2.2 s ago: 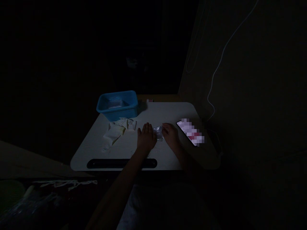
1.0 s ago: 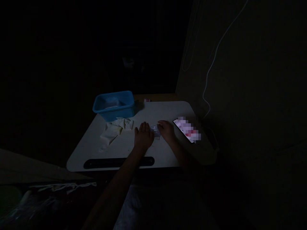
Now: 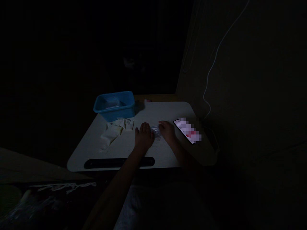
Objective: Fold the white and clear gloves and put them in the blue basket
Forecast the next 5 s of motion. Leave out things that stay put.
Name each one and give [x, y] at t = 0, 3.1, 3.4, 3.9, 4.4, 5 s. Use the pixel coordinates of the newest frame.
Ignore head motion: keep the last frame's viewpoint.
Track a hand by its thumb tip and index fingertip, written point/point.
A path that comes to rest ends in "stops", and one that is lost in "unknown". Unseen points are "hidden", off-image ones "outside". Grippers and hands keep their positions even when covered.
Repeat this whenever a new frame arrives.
clear plastic glove: [155, 131] [146, 126] [125, 104] [109, 97] [114, 105] [114, 107]
left hand: [152, 132]/[148, 124] [131, 123]/[135, 121] [107, 108]/[110, 105] [95, 95]/[100, 95] [107, 109]/[110, 108] [107, 108]/[109, 110]

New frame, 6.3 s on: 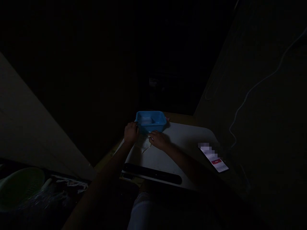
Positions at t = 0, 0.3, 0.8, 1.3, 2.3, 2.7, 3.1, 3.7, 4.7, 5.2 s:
white glove: [149, 136] [151, 138] [165, 140] [176, 141] [178, 143] [178, 144] [180, 143] [183, 144] [182, 149] [180, 149]
left hand: [137, 127]/[138, 124] [137, 139]/[139, 135] [161, 142]/[162, 135] [169, 141]/[171, 139] unknown
right hand: [149, 137]/[148, 136] [156, 142]/[155, 140] [171, 141]/[168, 141] [184, 139]/[182, 139] [187, 139]/[183, 139] [181, 142]/[178, 140] [180, 144]/[178, 144] [185, 139]/[181, 138] unknown

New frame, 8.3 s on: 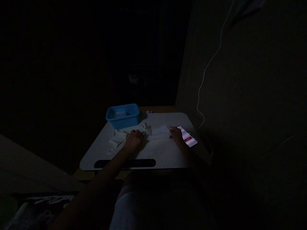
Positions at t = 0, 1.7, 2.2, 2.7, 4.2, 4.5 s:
white glove: [156, 133] [157, 138] [154, 135] [154, 138] stops
right hand: [171, 130]/[168, 127] [169, 135]/[170, 139] [157, 143]/[152, 142] [161, 140]/[157, 138] [168, 137]/[165, 136] [168, 137]/[164, 136]

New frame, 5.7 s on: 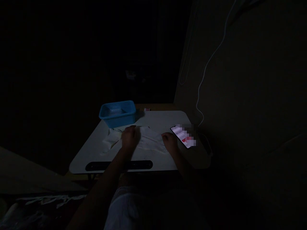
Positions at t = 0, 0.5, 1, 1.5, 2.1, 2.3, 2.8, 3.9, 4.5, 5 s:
left hand: [136, 132]/[137, 127] [146, 133]/[148, 129] [146, 132]/[146, 129] [140, 128]/[138, 124] [141, 129]/[140, 125] [143, 131]/[143, 130] [143, 130]/[142, 127] [129, 132]/[127, 121] [133, 139]/[135, 138] [131, 143]/[135, 139]
right hand: [164, 137]/[160, 137] [164, 137]/[160, 137] [164, 137]/[160, 138] [164, 137]/[160, 137] [164, 137]/[160, 137] [164, 138]/[160, 138] [164, 137]/[160, 138] [167, 136]/[163, 135] [168, 152]/[165, 151] [173, 146]/[171, 148]

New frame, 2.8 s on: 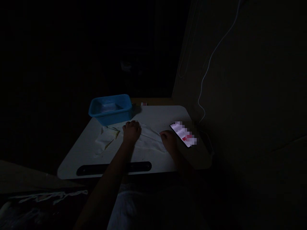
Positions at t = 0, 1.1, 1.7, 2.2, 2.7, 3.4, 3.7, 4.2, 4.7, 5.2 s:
white glove: [148, 137] [147, 136] [145, 137] [148, 137] [148, 141] [148, 140] [150, 141] [154, 141] stops
left hand: [140, 127]/[139, 123] [125, 129]/[122, 118] [129, 137]/[131, 136] [128, 141]/[132, 137] [126, 144]/[129, 142] [128, 136]/[129, 133] [130, 135]/[129, 132] [145, 144]/[148, 140] [140, 131]/[138, 130] [144, 137]/[147, 132]
right hand: [163, 135]/[159, 135] [166, 134]/[162, 133] [167, 150]/[164, 149] [173, 144]/[170, 146] [174, 143]/[171, 142] [173, 138]/[170, 136] [173, 140]/[172, 136] [175, 141]/[171, 137] [171, 143]/[168, 142] [171, 143]/[168, 142]

